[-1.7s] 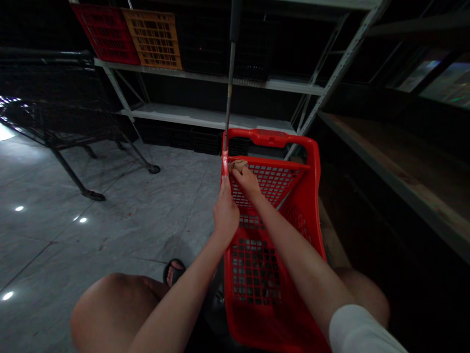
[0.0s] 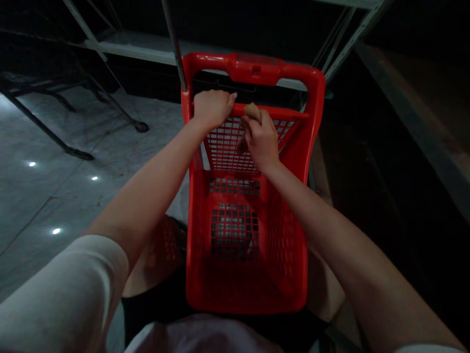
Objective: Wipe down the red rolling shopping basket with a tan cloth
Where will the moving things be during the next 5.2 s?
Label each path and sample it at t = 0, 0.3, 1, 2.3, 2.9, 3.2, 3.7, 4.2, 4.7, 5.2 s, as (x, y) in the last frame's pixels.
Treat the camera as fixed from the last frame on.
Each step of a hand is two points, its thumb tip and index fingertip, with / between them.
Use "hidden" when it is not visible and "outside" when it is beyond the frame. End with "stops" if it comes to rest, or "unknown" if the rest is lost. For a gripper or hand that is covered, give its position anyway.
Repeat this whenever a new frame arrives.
red rolling shopping basket: (250, 184) (253, 174) (255, 173) (252, 182) (253, 185) (252, 187) (253, 183) (252, 184) (251, 190) (249, 190)
tan cloth: (250, 120) (239, 120) (223, 158) (212, 153) (212, 156) (219, 155) (221, 143) (224, 131) (228, 163) (248, 118)
left hand: (234, 89)/(223, 105) (230, 81)/(220, 99) (236, 92)/(229, 99) (234, 94)/(231, 105) (232, 95)/(229, 105) (230, 93)/(228, 104) (233, 99)/(228, 105) (231, 95)/(227, 102) stops
right hand: (247, 123)/(240, 116) (228, 128)/(223, 131) (225, 160)/(222, 161) (218, 165)/(212, 163) (220, 161)/(214, 161) (225, 157)/(223, 158) (229, 149)/(224, 149) (232, 136)/(229, 135) (232, 161)/(226, 163) (255, 117)/(247, 108)

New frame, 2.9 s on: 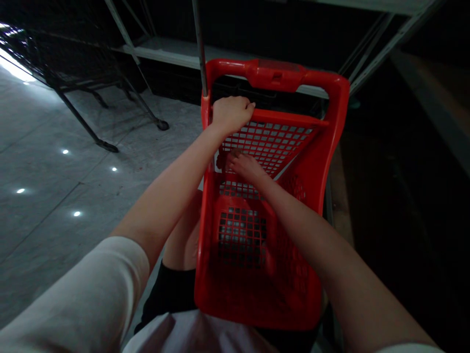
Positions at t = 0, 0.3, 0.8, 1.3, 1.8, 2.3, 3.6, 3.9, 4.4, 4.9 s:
tan cloth: (225, 160) (233, 160) (236, 148) (240, 137) (241, 168) (266, 126) (266, 151) (274, 157) (279, 146) (281, 174)
left hand: (253, 103)/(249, 111) (251, 101)/(248, 111) (254, 107)/(247, 112) (252, 103)/(247, 109) (252, 102)/(240, 108) (251, 103)/(239, 109) (252, 103)/(240, 108) stops
right hand: (233, 166)/(227, 165) (239, 163)/(236, 163) (244, 155)/(238, 154) (249, 143)/(245, 141) (245, 167)/(239, 168) (274, 126)/(266, 116) (279, 146)/(273, 141) (286, 146)/(279, 144) (295, 138)/(289, 135) (289, 159)/(287, 157)

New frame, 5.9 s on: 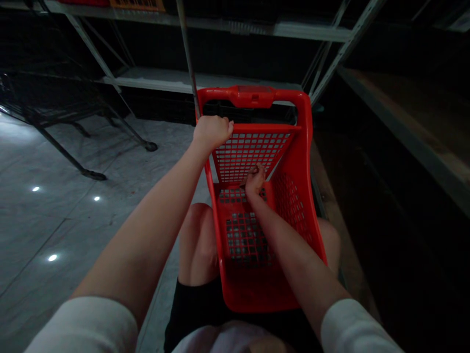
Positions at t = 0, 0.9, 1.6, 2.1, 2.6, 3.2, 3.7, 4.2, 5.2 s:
red rolling shopping basket: (261, 200) (264, 196) (268, 195) (259, 201) (255, 200) (249, 198) (247, 198) (241, 200) (246, 196)
tan cloth: (255, 172) hidden (270, 149) (280, 156) (283, 146) (263, 176) (262, 188) (261, 191) (273, 240)
left hand: (232, 121)/(224, 127) (238, 120)/(232, 126) (242, 121)/(236, 125) (230, 127)/(224, 132) (223, 129)/(219, 134) (221, 129)/(218, 136) (220, 129)/(215, 135) (216, 130)/(211, 135) (225, 130)/(220, 131)

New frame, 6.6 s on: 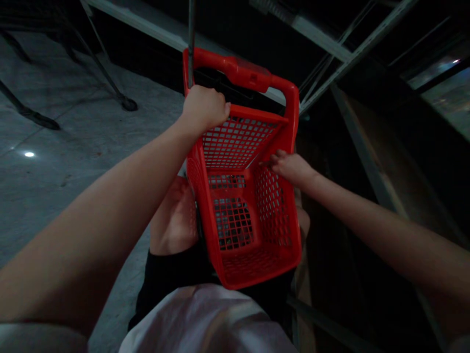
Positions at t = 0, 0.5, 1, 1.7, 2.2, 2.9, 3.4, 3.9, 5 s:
red rolling shopping basket: (243, 175) (241, 173) (247, 176) (247, 177) (249, 180) (244, 176) (256, 178) (236, 177) (237, 182)
tan cloth: (269, 161) (265, 150) (264, 197) (269, 204) (265, 220) (253, 227) (229, 186) (205, 199) (211, 148)
left hand: (236, 104)/(227, 105) (239, 99)/(224, 104) (253, 183)/(250, 171) (249, 223)/(229, 227) (247, 230)/(225, 235) (227, 206)/(211, 213) (231, 204)/(232, 170) (197, 204)/(205, 203) (208, 154)/(204, 155)
right hand: (276, 169)/(274, 172) (272, 158)/(267, 159) (276, 199)/(270, 201) (273, 209)/(269, 212) (269, 218)/(266, 219) (252, 240)/(245, 243) (227, 174)/(222, 169) (236, 136)/(227, 127) (234, 143)/(228, 126)

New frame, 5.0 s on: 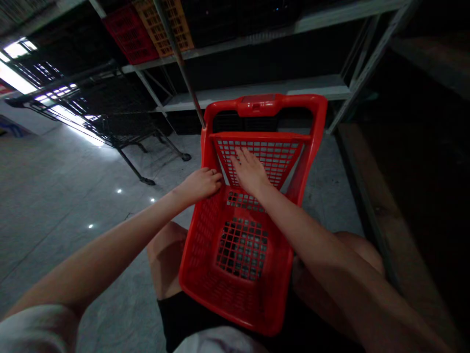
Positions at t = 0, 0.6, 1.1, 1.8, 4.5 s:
red rolling shopping basket: (248, 208) (251, 201) (251, 202) (253, 199) (256, 189)
tan cloth: (220, 179) (213, 227) (224, 159) (215, 218) (239, 197)
left hand: (217, 186)/(215, 187) (211, 236)/(210, 234) (222, 164)/(220, 166) (214, 220)/(210, 221) (243, 206)/(242, 198)
right hand: (239, 170)/(232, 156) (244, 200)/(244, 199) (244, 202)/(242, 201) (268, 206)/(270, 210) (269, 204)/(270, 206)

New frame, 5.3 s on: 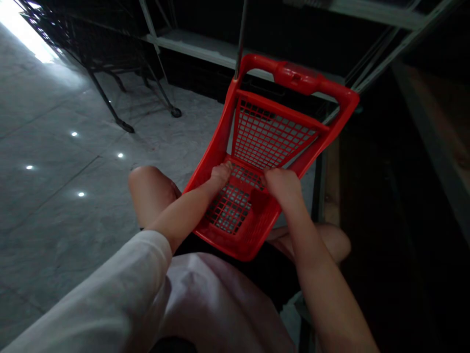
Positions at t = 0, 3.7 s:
red rolling shopping basket: (257, 162) (286, 164)
tan cloth: (228, 168) (241, 218)
left hand: (233, 181)/(232, 175) (244, 218)/(246, 220)
right hand: (264, 176)/(267, 178) (291, 194)/(285, 198)

